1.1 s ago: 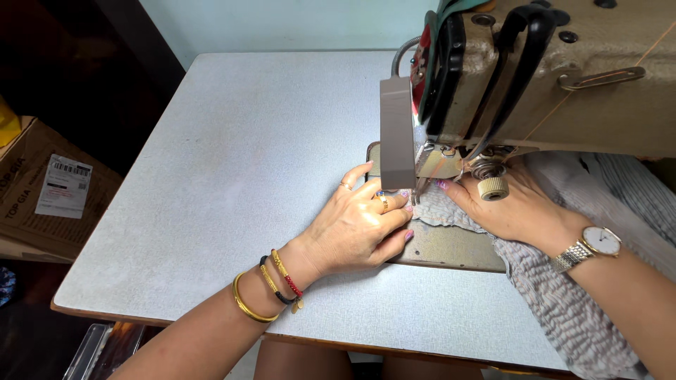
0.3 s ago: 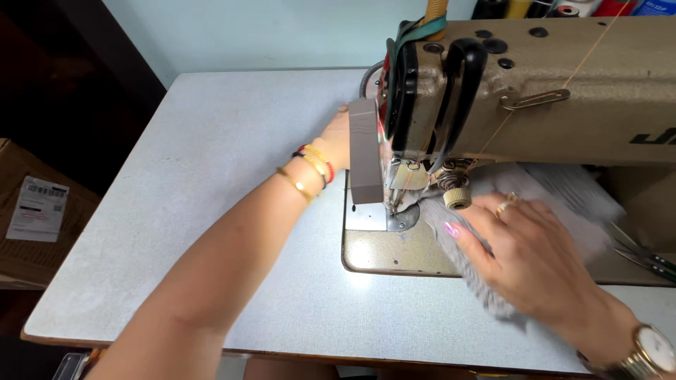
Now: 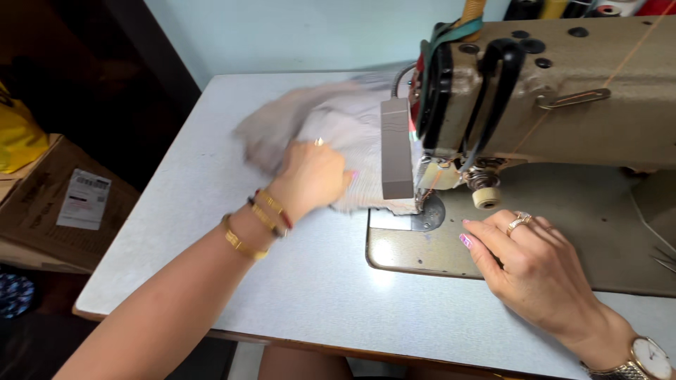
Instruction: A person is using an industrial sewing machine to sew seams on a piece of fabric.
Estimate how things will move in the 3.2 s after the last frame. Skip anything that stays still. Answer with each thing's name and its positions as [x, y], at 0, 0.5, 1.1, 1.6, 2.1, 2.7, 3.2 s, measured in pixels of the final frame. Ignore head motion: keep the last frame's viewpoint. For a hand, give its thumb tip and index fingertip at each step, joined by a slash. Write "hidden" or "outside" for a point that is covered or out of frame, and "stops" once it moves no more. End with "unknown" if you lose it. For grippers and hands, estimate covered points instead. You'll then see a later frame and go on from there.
gray crinkled fabric piece: [322, 132] [289, 234] [302, 266] [300, 257] [288, 251] [289, 244] [294, 235]
left hand: [357, 173]/[331, 178] [376, 319]/[359, 269] [450, 339]/[427, 271] [442, 311]/[395, 225] [434, 285]/[394, 205] [433, 254]/[396, 193] [432, 230]/[389, 163]
right hand: [471, 238]/[467, 226] [460, 245]/[445, 223] [464, 240]/[432, 219] [473, 242]/[434, 228] stops

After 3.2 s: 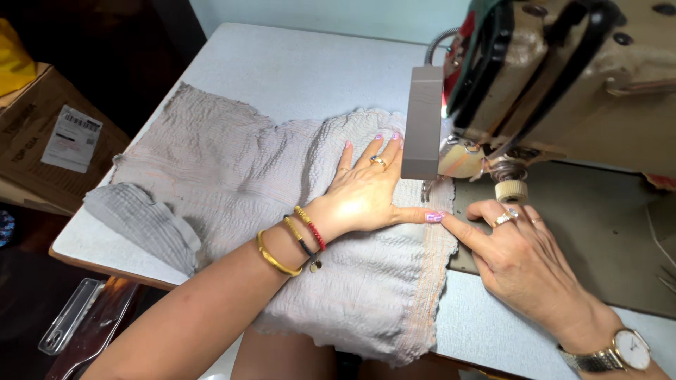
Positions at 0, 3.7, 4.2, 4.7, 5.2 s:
gray crinkled fabric piece: [290, 206] [225, 195] [221, 198] [239, 208] [267, 160]
green thread snips: [670, 279] [567, 304] [403, 296] [523, 251] [547, 272]
left hand: [439, 219]/[401, 143] [363, 287]/[387, 265] [381, 261]/[379, 268] [260, 205]/[224, 153] [269, 161]/[317, 131]
right hand: [476, 241]/[442, 219] [580, 302]/[554, 294] [391, 297]/[424, 314] [504, 264]/[533, 254] [403, 237]/[413, 202]

